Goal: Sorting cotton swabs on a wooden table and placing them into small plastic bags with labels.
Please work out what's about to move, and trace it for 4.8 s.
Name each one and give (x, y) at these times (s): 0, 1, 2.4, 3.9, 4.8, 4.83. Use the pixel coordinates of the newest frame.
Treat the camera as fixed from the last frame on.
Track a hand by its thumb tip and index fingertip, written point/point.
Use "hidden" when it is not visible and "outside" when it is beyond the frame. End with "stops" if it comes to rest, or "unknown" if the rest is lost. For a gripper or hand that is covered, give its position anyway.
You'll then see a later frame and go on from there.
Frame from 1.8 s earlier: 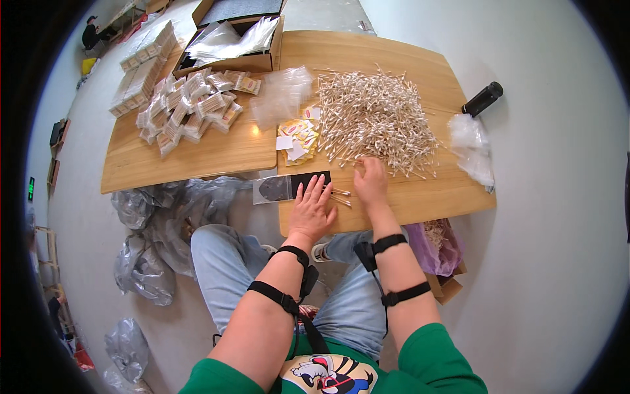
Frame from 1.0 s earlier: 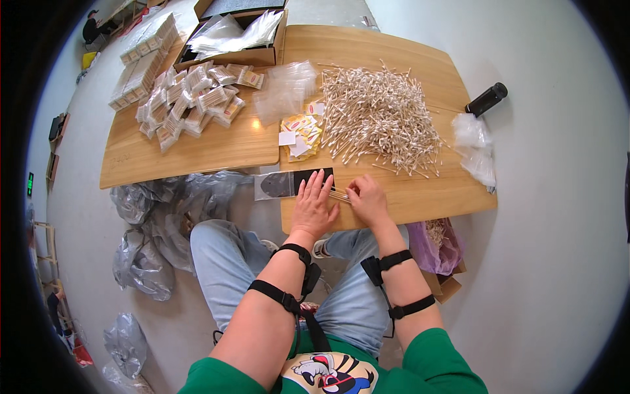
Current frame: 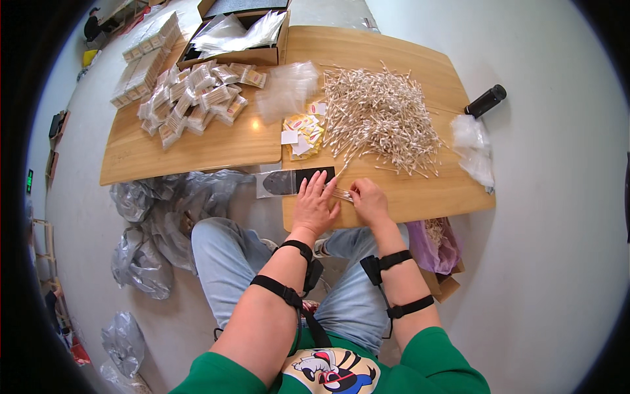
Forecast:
right hand: (351, 192)/(354, 189) (350, 186)/(348, 182) (362, 183)/(362, 180) (360, 181)/(360, 177) (357, 181)/(351, 178) (354, 184)/(348, 180)

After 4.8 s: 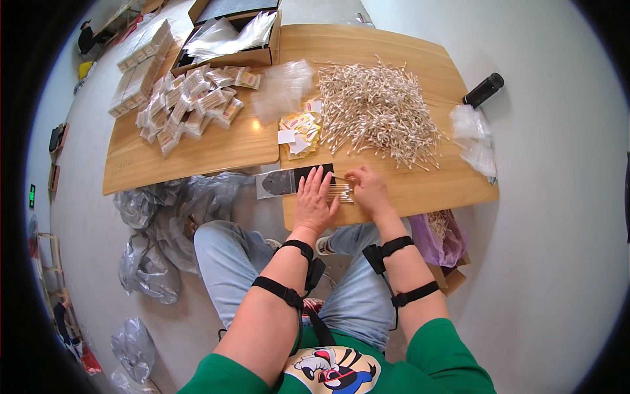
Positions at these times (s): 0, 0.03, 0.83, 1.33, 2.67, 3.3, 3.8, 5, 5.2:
row of cotton swabs: (341, 193) (340, 194) (332, 187) (315, 179) hidden (301, 178) (305, 176) (296, 179) (295, 180)
left hand: (337, 197)/(330, 172) (337, 197)/(330, 172) (334, 195)/(327, 173) (296, 184)/(289, 173) (294, 180)/(291, 173) (291, 178)/(286, 170) (306, 183)/(293, 164) (336, 193)/(330, 168) (335, 193)/(329, 169)
right hand: (357, 177)/(351, 175) (354, 180)/(348, 177) (335, 198)/(340, 174) (324, 184)/(330, 162) unknown

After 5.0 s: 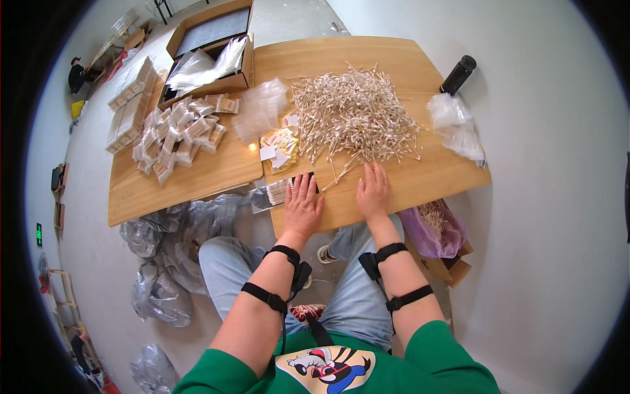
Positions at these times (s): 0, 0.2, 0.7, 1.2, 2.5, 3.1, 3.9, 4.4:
left hand: (323, 200)/(314, 177) (322, 200)/(313, 179) (321, 198)/(312, 178) (321, 197)/(313, 178) (325, 193)/(315, 174) (322, 199)/(318, 181) (324, 205)/(328, 193) (322, 205)/(326, 194)
right hand: (359, 182)/(366, 165) (354, 182)/(357, 167) (351, 180)/(356, 166) (352, 180)/(356, 165) (354, 180)/(360, 161) (352, 191)/(352, 176) (339, 179)/(341, 173) (337, 183)/(343, 182)

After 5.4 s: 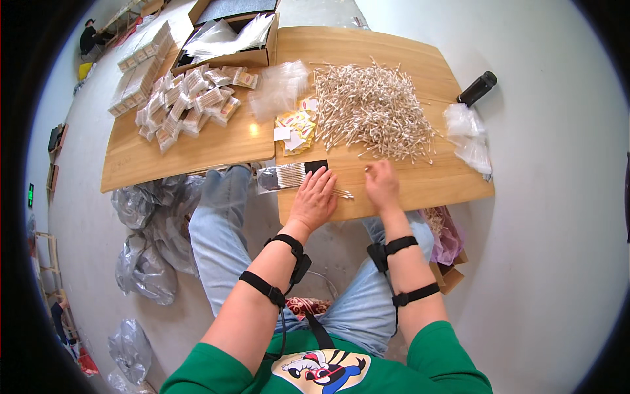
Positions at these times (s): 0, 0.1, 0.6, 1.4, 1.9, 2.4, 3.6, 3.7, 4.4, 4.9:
cotton swab: hidden hidden hidden hidden (367, 171) (345, 178) (345, 175) (345, 175) hidden hidden
right hand: (360, 178)/(363, 172) (376, 168)/(378, 163) (350, 170)/(355, 165) (377, 169)/(379, 158) (360, 182)/(367, 172) (357, 183)/(361, 180) (358, 182)/(361, 174) (357, 181)/(361, 177) (367, 179)/(369, 177) (384, 173)/(385, 168)

